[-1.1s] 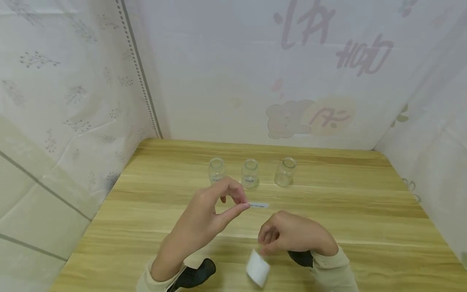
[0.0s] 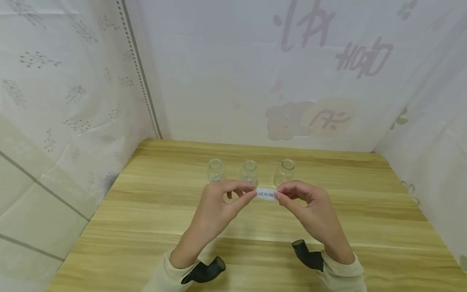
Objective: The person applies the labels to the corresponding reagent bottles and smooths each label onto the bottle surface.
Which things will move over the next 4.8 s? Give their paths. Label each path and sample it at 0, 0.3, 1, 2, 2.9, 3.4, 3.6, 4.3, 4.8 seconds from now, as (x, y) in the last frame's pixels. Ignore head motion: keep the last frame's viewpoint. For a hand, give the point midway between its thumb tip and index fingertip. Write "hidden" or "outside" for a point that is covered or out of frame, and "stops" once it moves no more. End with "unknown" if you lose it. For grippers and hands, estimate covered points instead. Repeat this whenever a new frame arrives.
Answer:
small white label with handwriting: (266, 195) (275, 187) (291, 177) (286, 179) stops
left hand: (252, 193) (264, 187) (280, 178) stops
right hand: (272, 197) (280, 188) (288, 179) (285, 180) stops

